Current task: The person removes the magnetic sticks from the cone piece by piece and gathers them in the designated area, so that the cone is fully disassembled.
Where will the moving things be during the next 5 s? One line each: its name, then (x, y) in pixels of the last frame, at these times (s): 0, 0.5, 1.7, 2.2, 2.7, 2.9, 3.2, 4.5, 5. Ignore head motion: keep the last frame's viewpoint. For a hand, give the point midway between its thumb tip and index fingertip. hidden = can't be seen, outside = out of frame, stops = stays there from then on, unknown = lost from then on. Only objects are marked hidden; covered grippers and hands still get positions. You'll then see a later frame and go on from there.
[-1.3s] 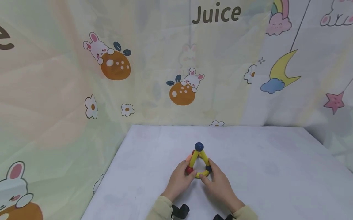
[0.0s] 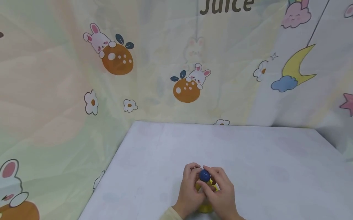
blue magnetic ball: (205, 176) (209, 173) (217, 150) stops
straight yellow magnetic stick: (212, 186) hidden (200, 177) (201, 177) (202, 178) (199, 173) (213, 170) (211, 180) (211, 179)
straight pink magnetic stick: hidden hidden (195, 169) (194, 169) (195, 168) (193, 168) (189, 167) (178, 157) (178, 159)
straight yellow magnetic stick: (192, 175) (195, 178) (189, 172) (189, 173) (189, 172) (185, 172) (176, 171) (160, 168) (160, 168)
red magnetic ball: hidden hidden hidden hidden hidden hidden (187, 180) (175, 167) (173, 168)
red magnetic ball: hidden (201, 170) (198, 166) (198, 166) (199, 166) (200, 165) (199, 164) (190, 156) (190, 157)
blue magnetic ball: hidden hidden (209, 188) (209, 188) (210, 188) (210, 187) (209, 184) (195, 176) (195, 177)
curved yellow magnetic stick: (206, 208) (202, 201) (198, 194) (198, 194) (199, 194) (199, 193) (198, 189) hidden hidden
curved yellow magnetic stick: hidden hidden (207, 175) (207, 175) (208, 175) (210, 176) (207, 170) (197, 165) (197, 166)
curved pink magnetic stick: hidden (191, 175) (184, 171) (183, 171) (184, 171) hidden hidden (177, 162) (177, 163)
left hand: (213, 181) (205, 175) (196, 169) (196, 169) (195, 167) (193, 166) (186, 166) (199, 175) (200, 177)
right hand: (202, 176) (207, 171) (219, 150) (221, 150) (216, 162) (203, 172) (214, 167) (218, 182) (219, 181)

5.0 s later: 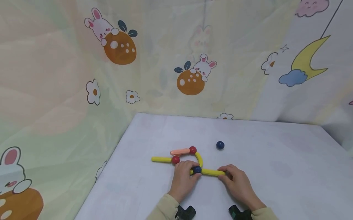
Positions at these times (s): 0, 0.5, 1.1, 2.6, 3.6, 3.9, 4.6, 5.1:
straight yellow magnetic stick: (213, 172) (220, 165) (238, 154) hidden (246, 146) stops
straight pink magnetic stick: (180, 152) (179, 151) (179, 152) (180, 152) (186, 151) (200, 148) (209, 169) (207, 171)
straight yellow magnetic stick: (162, 159) (161, 159) (161, 157) (162, 154) (168, 147) (173, 146) (177, 141) (178, 141)
red magnetic ball: (175, 160) (174, 159) (174, 159) (174, 158) (178, 155) (180, 156) (178, 152) (177, 152)
red magnetic ball: (192, 150) (192, 150) (192, 151) (193, 153) (198, 156) (200, 163) (194, 167) (192, 168)
blue magnetic ball: (197, 170) (195, 170) (194, 172) (192, 173) hidden hidden (170, 171) (169, 170)
curved yellow magnetic stick: hidden (177, 165) (176, 165) (174, 165) (175, 164) (176, 163) (170, 159) (169, 158)
curved yellow magnetic stick: (200, 159) (198, 158) (198, 159) (198, 164) (195, 173) (198, 173) hidden hidden
curved pink magnetic stick: (179, 155) hidden hidden hidden hidden (191, 156) (187, 155) (187, 156)
right hand: (221, 174) (228, 169) (246, 158) unknown

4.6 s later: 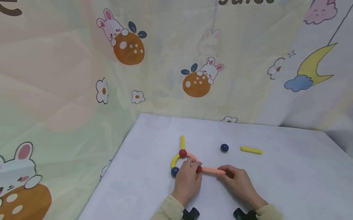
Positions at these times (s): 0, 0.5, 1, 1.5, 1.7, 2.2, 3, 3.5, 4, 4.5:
straight pink magnetic stick: (213, 171) (211, 173) (211, 173) (227, 166) (242, 163) (252, 158) stops
straight yellow magnetic stick: (183, 142) (183, 142) (184, 142) (182, 141) (183, 142) (183, 141) (183, 142) (183, 142) (183, 141) (195, 148)
red magnetic ball: (199, 169) (196, 170) (196, 170) (192, 169) (192, 169) (192, 169) (192, 169) (192, 169) (192, 169) (193, 175)
blue magnetic ball: (175, 172) (173, 171) (173, 171) (170, 169) stops
curved pink magnetic stick: (192, 156) (191, 157) (191, 157) (189, 157) (189, 156) (190, 157) (190, 157) (190, 157) (190, 157) (194, 164)
right hand: (220, 172) (219, 177) (219, 176) (235, 168) (250, 164) (261, 159) (263, 158) (264, 159) (265, 160) (244, 170)

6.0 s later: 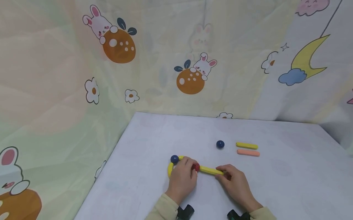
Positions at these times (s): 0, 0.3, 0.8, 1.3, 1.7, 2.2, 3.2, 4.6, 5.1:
straight yellow magnetic stick: (211, 171) (210, 172) (210, 172) (222, 167) (242, 161) (250, 161) stops
red magnetic ball: (196, 167) (196, 167) (194, 172) (193, 171) (193, 171) (193, 170) (193, 171) (207, 171) (213, 171)
blue magnetic ball: (174, 159) (173, 159) (173, 161) (172, 160) (172, 160) (172, 161) (172, 161) (188, 157) (200, 153)
curved yellow magnetic stick: (183, 158) (182, 158) (181, 160) (180, 160) (180, 159) (179, 159) (179, 160) (200, 162) (209, 158)
curved yellow magnetic stick: (170, 169) (169, 170) (167, 171) (166, 170) (167, 170) (166, 170) (166, 171) hidden (191, 156)
left hand: (197, 169) (200, 169) (198, 172) (197, 170) (197, 171) (197, 171) (197, 170) (203, 177) (205, 179)
right hand: (219, 174) (216, 175) (218, 174) (230, 168) (251, 163) (261, 162) (264, 162) (207, 174) (213, 172)

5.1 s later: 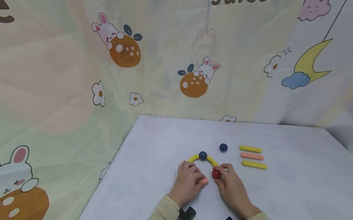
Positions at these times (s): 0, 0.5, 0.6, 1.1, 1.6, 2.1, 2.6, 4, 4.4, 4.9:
red magnetic ball: (216, 174) (232, 174) (234, 172) (227, 176) (211, 183) (215, 173) (210, 155) (208, 148) stops
red magnetic ball: hidden hidden hidden (186, 163) (165, 178) (160, 181) (160, 181) (161, 181) (162, 180) (174, 177)
blue magnetic ball: (203, 156) (210, 161) (211, 161) (205, 164) hidden hidden hidden hidden hidden (198, 176)
curved yellow magnetic stick: (212, 161) (221, 163) (223, 164) (218, 166) (203, 175) (198, 173) (197, 173) (197, 173) (198, 173) (211, 174)
curved yellow magnetic stick: (194, 158) (199, 159) (200, 159) (194, 160) (172, 172) (168, 173) (168, 173) (168, 173) (170, 173) hidden
curved pink magnetic stick: (204, 182) hidden hidden hidden (152, 188) (149, 192) (150, 192) (150, 192) (151, 191) (162, 185)
left hand: (208, 182) (200, 176) (195, 170) (191, 163) (202, 174) (196, 173) (196, 173) (196, 173) (198, 171) (206, 174)
right hand: (216, 176) (228, 171) (231, 170) (224, 173) (208, 183) (213, 174) (211, 155) (212, 148) (206, 172) (217, 179)

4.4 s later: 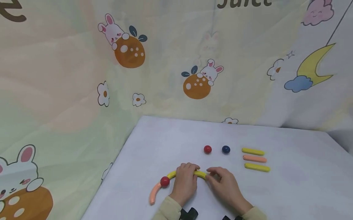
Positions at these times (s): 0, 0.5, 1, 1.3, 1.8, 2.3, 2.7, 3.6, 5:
red magnetic ball: (165, 182) (177, 178) hidden hidden hidden hidden (181, 176) hidden hidden
blue magnetic ball: hidden (201, 178) (202, 177) (200, 175) (200, 175) (200, 175) (206, 180) (211, 181) (213, 157)
curved yellow magnetic stick: (201, 174) (215, 176) (216, 177) (223, 174) (232, 168) (235, 168) (239, 169) stops
curved yellow magnetic stick: (173, 174) hidden hidden hidden hidden hidden hidden (200, 175) (199, 174)
curved pink magnetic stick: (154, 193) (165, 187) (167, 185) (166, 185) (166, 184) (166, 184) (170, 181) hidden hidden
left hand: (201, 173) (209, 176) (207, 177) (204, 175) (205, 175) (205, 175) (211, 179) (200, 175) (198, 174)
right hand: (209, 174) (220, 180) (220, 182) (226, 178) (237, 171) (241, 170) (222, 176) (211, 182) (214, 158)

